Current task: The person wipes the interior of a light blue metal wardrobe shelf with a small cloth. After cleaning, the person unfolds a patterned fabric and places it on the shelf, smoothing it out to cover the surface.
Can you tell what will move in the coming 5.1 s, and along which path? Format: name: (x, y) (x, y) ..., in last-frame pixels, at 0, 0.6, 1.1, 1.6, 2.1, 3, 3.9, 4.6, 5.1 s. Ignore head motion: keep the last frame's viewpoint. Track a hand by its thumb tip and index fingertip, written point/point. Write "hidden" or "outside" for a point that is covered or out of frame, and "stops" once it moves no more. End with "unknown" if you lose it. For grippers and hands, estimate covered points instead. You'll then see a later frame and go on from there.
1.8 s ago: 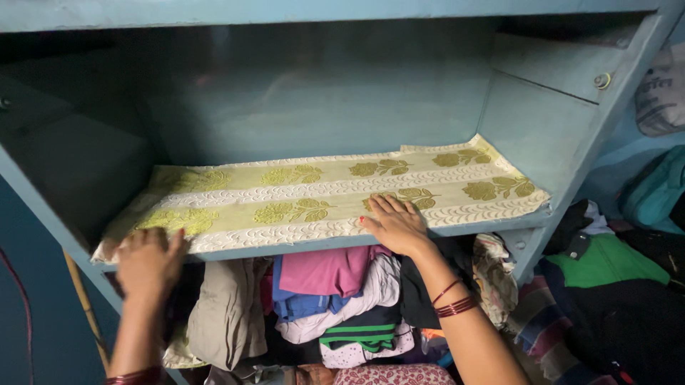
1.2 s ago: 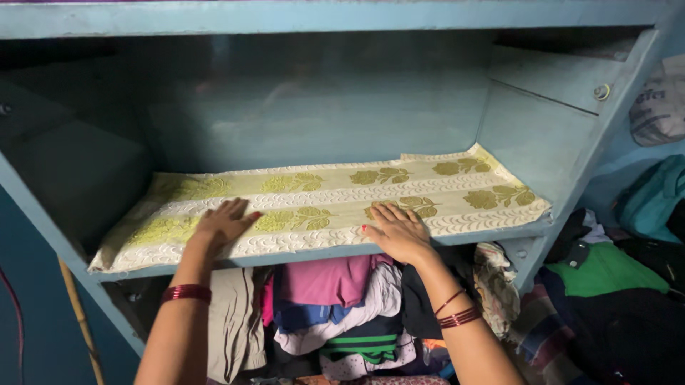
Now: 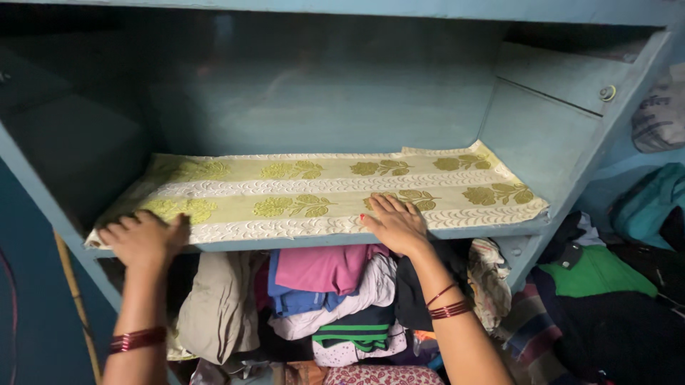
left hand: (184, 214)/(137, 211) (327, 216)/(299, 194) unknown
right hand: (364, 220)/(374, 197) (370, 221)/(376, 198) (471, 212)/(482, 195) (389, 218)/(401, 199) (456, 205)/(470, 189) (356, 200)/(356, 183) (482, 210)/(476, 192) (353, 218)/(357, 203) (417, 209)/(419, 191)

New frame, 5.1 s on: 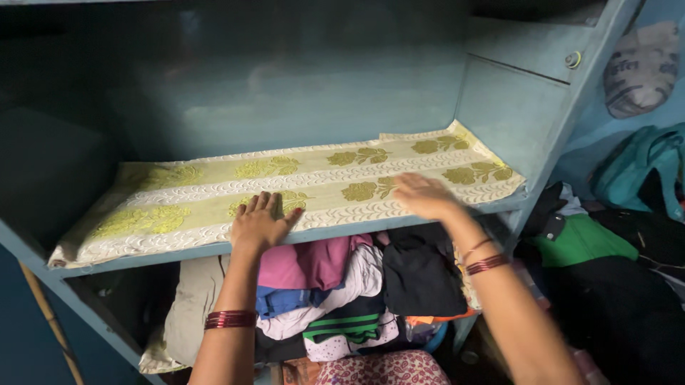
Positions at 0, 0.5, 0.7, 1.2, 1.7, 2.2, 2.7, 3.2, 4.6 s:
right hand: (395, 194)/(397, 176) (444, 196)/(449, 186) (443, 199)/(447, 184) (445, 193)/(462, 176) (400, 207)/(408, 190) (478, 196)/(486, 183) (479, 195)/(487, 182) (330, 227)/(337, 204) (370, 218)/(369, 206)

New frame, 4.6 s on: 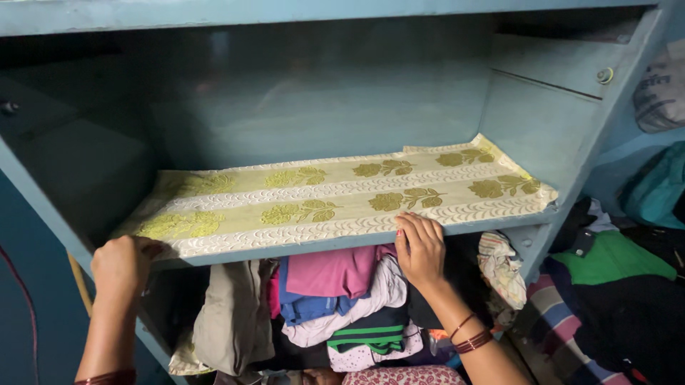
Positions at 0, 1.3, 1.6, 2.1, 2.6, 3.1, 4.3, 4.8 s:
left hand: (159, 245)/(152, 244) (154, 244)/(162, 238) (168, 226)/(174, 221) (187, 207)/(194, 197) (179, 213)/(182, 215) (150, 234)/(151, 235) (202, 237)/(191, 230) (293, 224)/(278, 206)
right hand: (399, 231)/(398, 218) (390, 230)/(395, 215) (385, 228)/(392, 213) (380, 230)/(387, 212) (382, 229)/(388, 211) (382, 231)/(390, 214) (372, 205)/(380, 210) (320, 213)/(333, 196)

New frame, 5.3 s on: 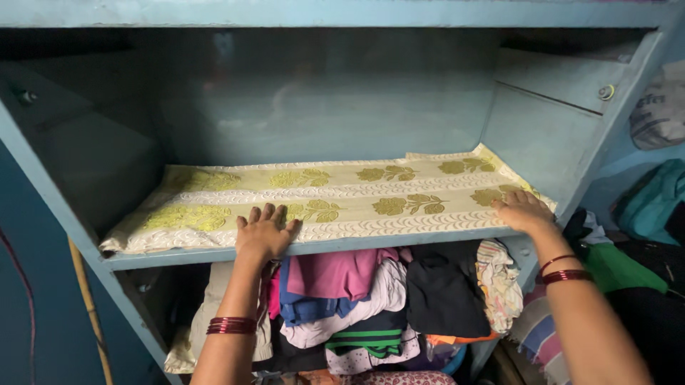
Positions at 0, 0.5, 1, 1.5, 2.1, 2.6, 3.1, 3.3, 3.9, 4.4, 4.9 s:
left hand: (298, 222)/(282, 205) (298, 221)/(281, 203) (194, 232)/(173, 217) (290, 198)/(269, 182) (231, 205)/(205, 195) (327, 217)/(297, 196) (339, 219)/(311, 198) (340, 219)/(312, 199) (338, 218)/(312, 200) (337, 218)/(311, 200) (328, 215)/(319, 200)
right hand: (492, 202)/(507, 187) (379, 219)/(381, 199) (379, 220)/(382, 198) (378, 220)/(381, 199) (381, 220)/(384, 199) (379, 219)/(382, 198) (402, 215)/(409, 195) (453, 207)/(464, 189) (383, 215)/(383, 196) (452, 191)/(461, 179) (469, 204)/(472, 190)

